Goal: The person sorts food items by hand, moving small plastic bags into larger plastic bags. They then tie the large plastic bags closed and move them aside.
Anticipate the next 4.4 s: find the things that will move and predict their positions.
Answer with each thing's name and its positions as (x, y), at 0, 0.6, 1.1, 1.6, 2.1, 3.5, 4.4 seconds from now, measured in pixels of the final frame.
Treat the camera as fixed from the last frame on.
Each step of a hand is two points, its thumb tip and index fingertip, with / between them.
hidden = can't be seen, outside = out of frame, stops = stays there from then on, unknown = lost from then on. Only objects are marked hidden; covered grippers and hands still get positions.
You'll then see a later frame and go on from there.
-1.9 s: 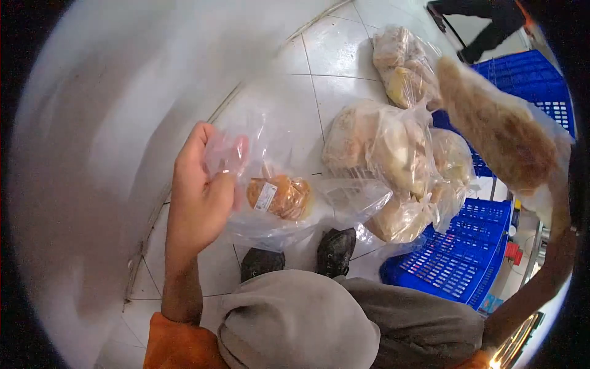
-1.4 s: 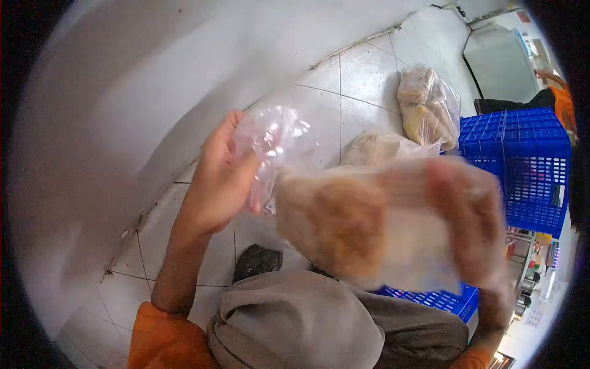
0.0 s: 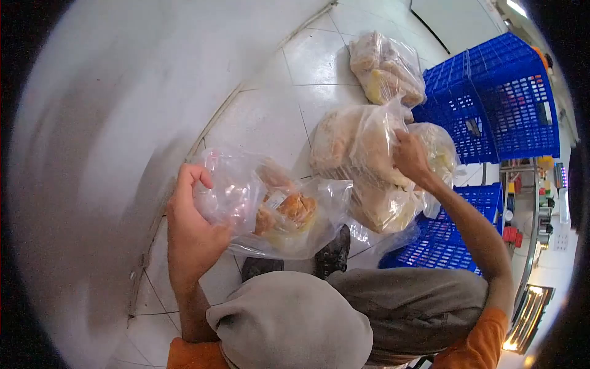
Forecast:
large clear plastic bag: (272, 208) (272, 192) (212, 202) (251, 202) (361, 193) (285, 232) (302, 195)
frozen meat packet: hidden (450, 147) (266, 182) (266, 195) stops
long frozen meat packet: hidden hidden hidden hidden hidden (363, 138) (245, 161)
left hand: (219, 207)/(205, 183) (219, 198)/(208, 162) (196, 169)/(214, 175) (195, 194)/(197, 171) (102, 130)/(131, 86) (59, 141)/(230, 107) (256, 179)/(232, 110)
right hand: (390, 141)/(393, 141) (511, 143)/(510, 123) (294, 167)/(293, 172) (342, 215)/(376, 203) (442, 169)/(458, 169) (461, 125)/(463, 76) (236, 173)/(227, 135)

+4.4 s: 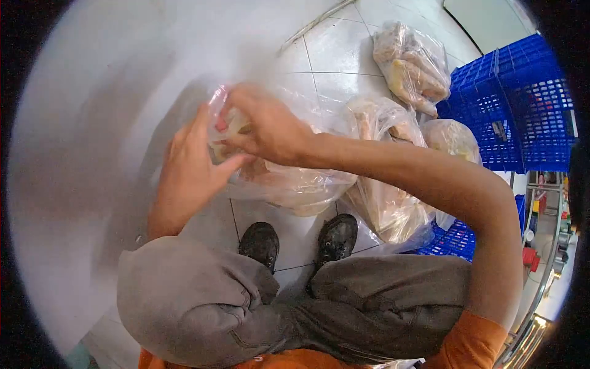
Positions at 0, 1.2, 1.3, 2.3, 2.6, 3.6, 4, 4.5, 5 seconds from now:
large clear plastic bag: (286, 171) (269, 164) (260, 161) (270, 173) (255, 169) (241, 175) (227, 166) (233, 165) (242, 165)
small labelled meat packet: (287, 186) (287, 186) (287, 186) (287, 186) (287, 186) (287, 186) (287, 186) (287, 186) (313, 159)
frozen meat packet: (277, 175) (269, 162) (266, 170) (251, 172) (243, 162) (228, 171) (214, 169) hidden hidden
long frozen meat packet: (235, 134) (243, 121) (227, 122) (211, 161) (211, 160) (215, 159) (194, 152) (191, 150) (202, 151)
left hand: (243, 151)/(221, 86) (221, 121)/(208, 134) (208, 121)/(198, 132) (218, 168)/(195, 154) (198, 157)/(186, 152) (198, 154)/(187, 152) (199, 153)/(189, 146) (219, 157)/(191, 140) (231, 210)/(222, 191)
right hand: (228, 146)/(223, 110) (296, 170)/(307, 166) (292, 163)/(299, 162) (226, 147)/(229, 167) (298, 173)/(299, 171) (312, 202)/(320, 199) (306, 173)/(315, 175) (244, 129)/(255, 137) (329, 175)/(304, 162)

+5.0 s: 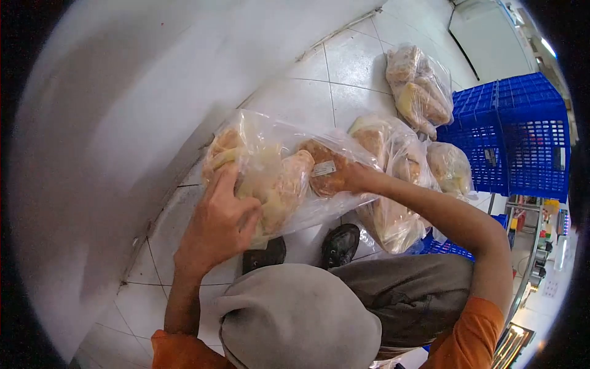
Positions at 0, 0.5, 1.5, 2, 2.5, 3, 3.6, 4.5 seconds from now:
large clear plastic bag: (281, 175) (301, 176) (309, 182) (313, 187) (296, 183) (299, 182) (295, 177) (305, 174)
small labelled meat packet: (324, 169) (323, 165) (325, 178) (326, 183) (326, 178) (321, 178) (333, 177) (326, 167)
long frozen meat packet: (226, 152) (233, 159) (245, 162) (245, 166) (234, 160) (230, 155) (238, 159) (238, 159)
left hand: (266, 222)/(257, 201) (288, 169)/(278, 168) (300, 175)/(290, 176) (307, 182)/(297, 183) (300, 175)/(291, 174) (310, 173)/(298, 161) (318, 187)/(312, 177) (317, 188)/(307, 183)
right hand: (337, 185)/(315, 171) (354, 194)/(347, 182) (335, 176)/(319, 176) (331, 197)/(328, 194) (340, 205)/(344, 210) (333, 143)/(331, 160) (358, 166)/(360, 170) (411, 182)/(421, 168)

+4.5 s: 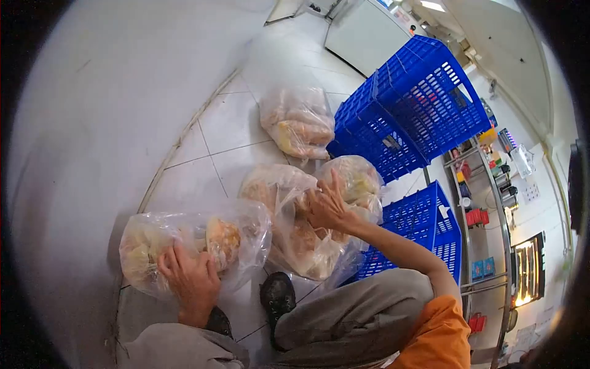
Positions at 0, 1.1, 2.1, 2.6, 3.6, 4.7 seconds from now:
large clear plastic bag: (195, 249) (167, 253) (187, 249) (197, 244) (193, 258) (191, 262)
frozen meat packet with yellow fat: hidden (280, 229) (227, 221) (207, 217) (242, 257) (232, 257)
left hand: (209, 257)/(200, 255) (206, 253)/(199, 253) (224, 237)/(202, 232) (225, 232)/(195, 219) (227, 248)/(200, 231) (56, 198)/(67, 164)
right hand: (306, 212)/(311, 194) (293, 182)/(297, 158) (254, 226)/(251, 220) (241, 226)/(244, 226) (253, 229)/(263, 205) (258, 262)/(282, 243)

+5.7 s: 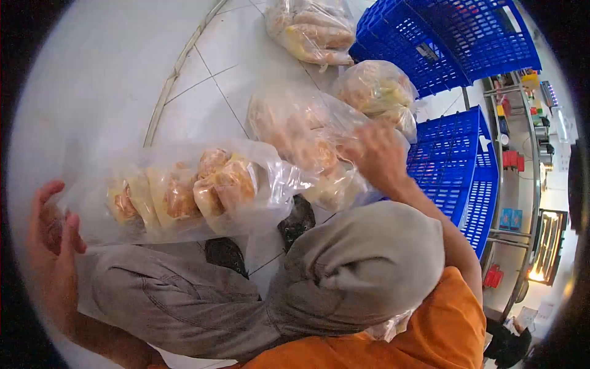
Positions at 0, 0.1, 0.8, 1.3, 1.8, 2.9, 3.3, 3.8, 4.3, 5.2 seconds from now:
large clear plastic bag: (184, 194) (184, 195) (207, 191) (179, 194) (186, 191) (170, 185) (179, 195) (180, 190) (173, 191) (173, 191)
large clear bag of meat packets: (313, 148) (313, 148) (313, 148) (313, 148) (313, 148) (313, 148) (312, 153) (309, 150) (309, 143) (302, 139)
flat frozen meat packet: (355, 149) (367, 147) (487, 155) (90, 181) (136, 213) (148, 195) hidden hidden hidden hidden
left hand: (72, 213)/(62, 184) (76, 208)/(65, 180) (86, 178)/(74, 143) (79, 135)/(77, 137) (83, 122)/(82, 134) (87, 132)/(81, 143) (78, 137)/(70, 151) (80, 141)/(73, 141) (345, 160)/(345, 155) (338, 207)/(329, 202)
right hand: (349, 149)/(358, 134) (372, 143)/(386, 128) (542, 157)/(539, 144) (129, 77)/(137, 48) (122, 183)/(117, 169) (234, 194)/(231, 187) (352, 164)/(351, 162) (330, 184)/(339, 177) (344, 171)/(350, 161) (338, 175)/(336, 171)

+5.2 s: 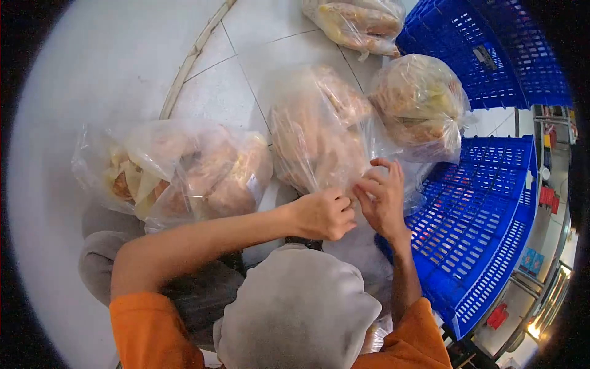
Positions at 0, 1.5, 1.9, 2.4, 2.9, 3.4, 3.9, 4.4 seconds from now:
large clear plastic bag: (175, 173) (175, 173) (166, 177) (159, 170) (160, 189) (145, 187) (153, 183) (160, 196)
large clear bag of meat packets: (323, 138) (326, 178) (326, 178) (326, 178) (326, 178) (326, 178) (326, 178) (313, 135)
large labelled meat packet: hidden (283, 153) (100, 219) (133, 202) (122, 199) (102, 238) (148, 227) (148, 227)
left hand: (346, 227)/(337, 219) (120, 219)/(119, 246) (170, 239)/(181, 242) (166, 242)/(177, 240) (134, 234)/(149, 237) (129, 242)/(141, 241) (125, 240)/(141, 250) (121, 243)/(128, 252)
right hand: (354, 190)/(353, 184) (506, 85)/(472, 33) (44, 181)/(63, 147) (84, 145)/(104, 130) (86, 153)/(107, 141) (110, 240)/(102, 230) (151, 215)/(155, 202) (329, 173)/(336, 162)

